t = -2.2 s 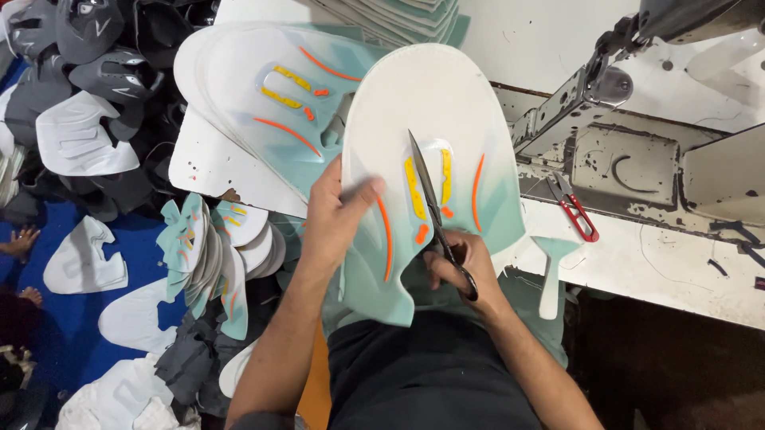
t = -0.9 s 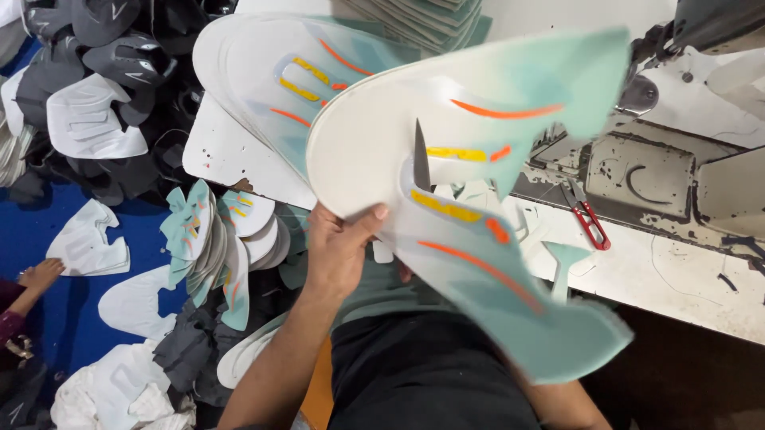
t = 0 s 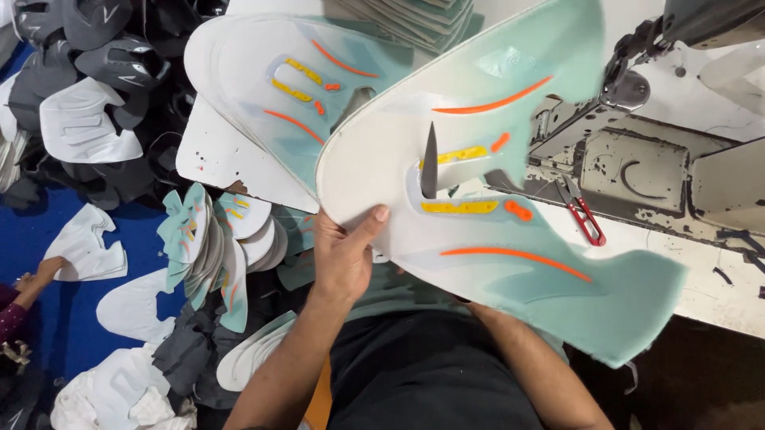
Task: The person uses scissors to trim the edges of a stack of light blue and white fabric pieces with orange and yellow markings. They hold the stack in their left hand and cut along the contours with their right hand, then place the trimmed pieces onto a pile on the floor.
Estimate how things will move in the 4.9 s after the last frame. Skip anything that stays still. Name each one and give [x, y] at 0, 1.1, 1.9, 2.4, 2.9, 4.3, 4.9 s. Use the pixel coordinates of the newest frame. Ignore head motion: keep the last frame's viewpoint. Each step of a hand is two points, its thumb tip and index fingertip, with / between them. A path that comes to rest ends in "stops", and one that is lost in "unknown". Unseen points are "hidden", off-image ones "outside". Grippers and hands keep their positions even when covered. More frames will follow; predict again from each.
large black-handled scissors: [429, 179] [433, 180] [434, 178] [438, 189] [448, 203] [444, 197] [444, 194]
mint and white fabric shoe upper: [436, 182] [441, 173] [440, 164] [444, 176] [456, 207] [428, 236] [65, 177]
left hand: [383, 210]/[370, 179] [393, 205]/[380, 170] [389, 195]/[379, 166] [387, 190]/[377, 162] [404, 206]/[402, 181] [392, 204]/[396, 174] [33, 212]/[1, 234]
right hand: [410, 255]/[405, 258] [428, 257]/[431, 233] [451, 265]/[452, 249] [456, 272]/[456, 258] [458, 272]/[459, 262] [449, 251]/[449, 250] [435, 227]/[438, 243]

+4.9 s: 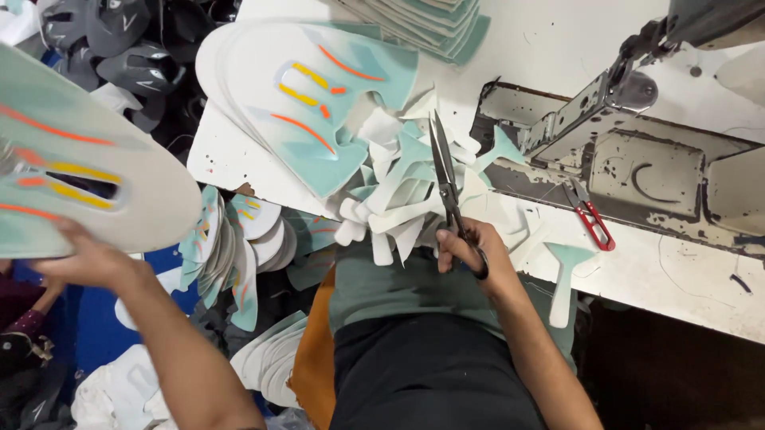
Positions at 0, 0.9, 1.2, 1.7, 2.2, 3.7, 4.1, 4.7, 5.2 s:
large black-handled scissors: [449, 197] [468, 193] [449, 186] [447, 198] [457, 210] [455, 217] [433, 216] stops
mint and white fabric shoe upper: [301, 85] [276, 48] [316, 78] [376, 109] [401, 125] [429, 137] [418, 130] [433, 162] [426, 163]
left hand: [54, 216]/[25, 237] [287, 114]/[231, 100] [325, 172]/[303, 137] [382, 190]/[373, 166] [395, 201]/[392, 180] [382, 191]/[388, 170] [362, 149]/[335, 124] [379, 172]/[364, 147] [380, 181]/[365, 160]
right hand: [440, 231]/[443, 246] [454, 219]/[453, 237] [437, 251]/[430, 250] [436, 267]/[438, 241] [442, 252]/[440, 240] [456, 262]/[464, 269] [430, 260]/[433, 271] [432, 263]/[423, 261] [431, 259]/[431, 264]

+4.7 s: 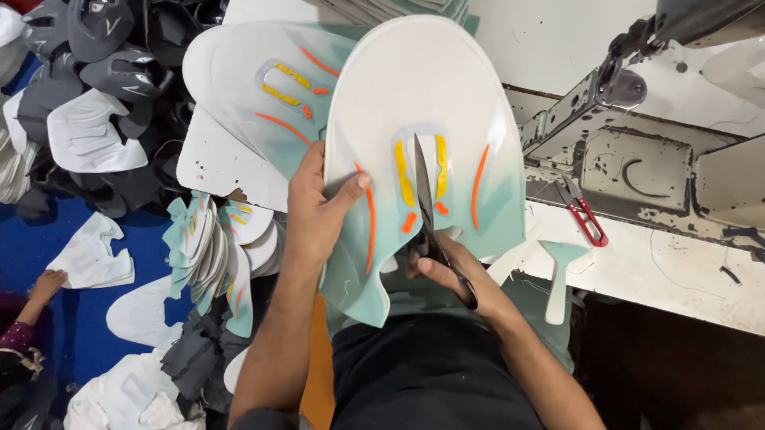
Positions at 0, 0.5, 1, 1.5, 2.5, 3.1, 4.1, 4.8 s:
large black-handled scissors: [428, 221] [427, 220] [431, 217] [414, 174] [414, 182] [420, 178] [421, 184] [415, 175]
mint and white fabric shoe upper: [421, 161] [416, 163] [423, 180] [415, 183] [416, 188] [425, 182] [436, 178] [408, 162]
left hand: [369, 173]/[353, 149] [370, 183]/[354, 162] [370, 158]/[358, 131] [365, 194]/[350, 158] [347, 195]/[329, 161] [362, 206]/[345, 171] [376, 214]/[363, 177] [358, 193]/[351, 163]
right hand: [423, 263]/[414, 262] [422, 259]/[422, 265] [419, 255]/[423, 259] [413, 243]/[411, 236] [442, 260]/[435, 255] [429, 271]/[419, 265] [423, 263]/[421, 244] [424, 259]/[415, 245]

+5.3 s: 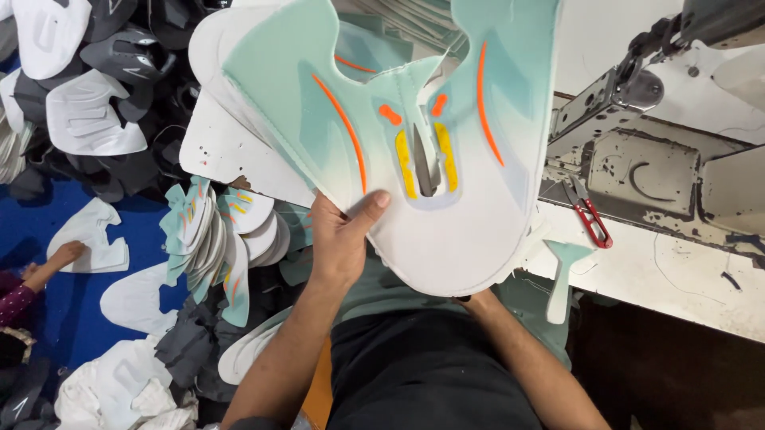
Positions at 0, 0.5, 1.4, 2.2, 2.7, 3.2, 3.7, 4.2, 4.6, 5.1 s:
large black-handled scissors: [424, 177] [441, 197] [446, 203] [445, 197] [467, 244] [457, 179] [457, 183] [442, 200] [428, 194] [437, 211]
mint and white fabric shoe upper: [426, 165] [446, 189] [447, 227] [423, 242] [378, 194] [110, 205] hidden hidden hidden hidden
mint and white fabric shoe upper: [233, 84] [233, 84] [233, 84] [233, 84] [233, 84] [233, 84] [312, 66] [422, 54] [430, 97] [424, 122]
left hand: [384, 197]/[370, 169] [401, 212]/[398, 184] [398, 207]/[395, 188] [395, 204]/[401, 174] [314, 184]/[289, 154] [99, 242]/[80, 282] [299, 120]/[237, 111] [321, 159]/[290, 123] [363, 185]/[352, 153] [379, 194]/[368, 159]
right hand: [432, 263]/[436, 235] [446, 264]/[450, 237] [475, 284]/[481, 259] [472, 262]/[480, 237] [447, 223]/[441, 227] [441, 211]/[442, 227] [442, 214]/[444, 232] [433, 230]/[436, 248] [428, 273]/[420, 241] [436, 260]/[438, 229]

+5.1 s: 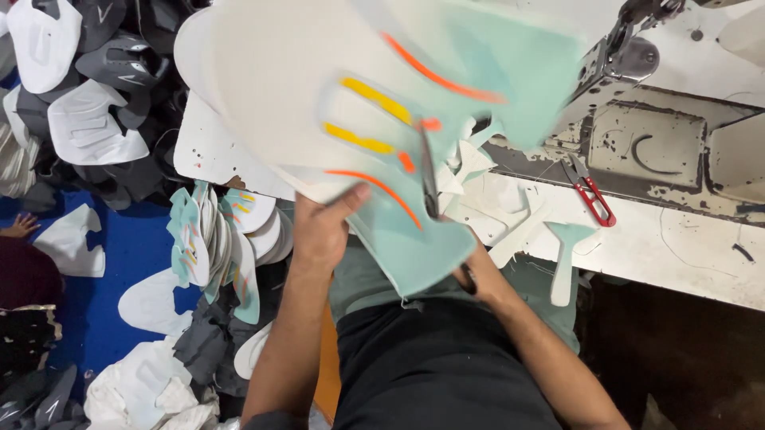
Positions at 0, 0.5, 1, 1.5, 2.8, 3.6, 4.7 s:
large black-handled scissors: [432, 203] [443, 203] [437, 209] [435, 202] [433, 213] [431, 205] [405, 159]
mint and white fabric shoe upper: [361, 117] [391, 132] [396, 127] [391, 130] [395, 166] [387, 175] [382, 170]
left hand: [366, 191]/[353, 155] [377, 201]/[369, 164] [352, 161]/[334, 119] [355, 163]/[342, 127] [364, 173]/[344, 145] [356, 158]/[337, 113] [362, 196]/[347, 163]
right hand: [433, 253]/[435, 221] [439, 240]/[430, 227] [440, 252]/[442, 251] [437, 248]/[440, 251] [424, 254]/[427, 258] [423, 252]/[417, 249] [430, 247]/[424, 226]

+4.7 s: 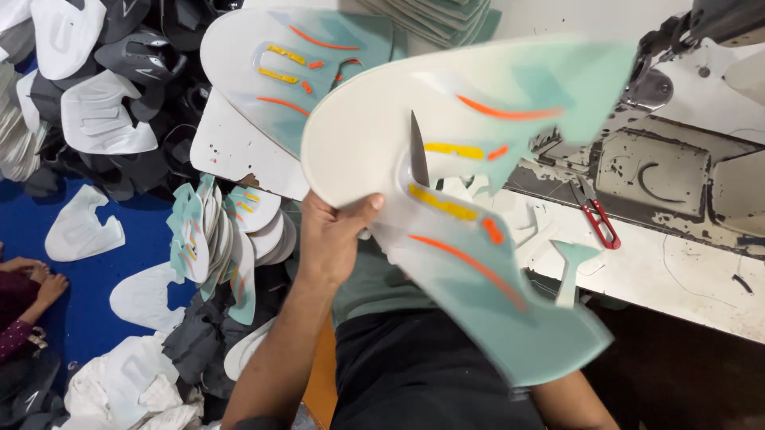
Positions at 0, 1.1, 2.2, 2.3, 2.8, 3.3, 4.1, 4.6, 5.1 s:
large black-handled scissors: [420, 167] [423, 185] [429, 170] [430, 170] [439, 179] [449, 194] [452, 200] [439, 202] [455, 201]
mint and white fabric shoe upper: [428, 173] [448, 181] [429, 154] [429, 152] [444, 164] [454, 186] [457, 220] [417, 234] [432, 244]
left hand: [381, 200]/[368, 166] [369, 201]/[360, 167] [381, 180]/[369, 150] [377, 177]/[366, 154] [397, 185]/[387, 166] [406, 200]/[404, 176] [406, 200]/[405, 198] [376, 192]/[376, 179] [402, 201]/[406, 177]
right hand: [439, 255]/[432, 234] [427, 263]/[423, 257] [436, 256]/[425, 256] [439, 256]/[428, 256] [443, 251]/[432, 250] [463, 252]/[454, 249] [462, 250]/[454, 245] [467, 249]/[459, 241] [452, 234]/[445, 224]

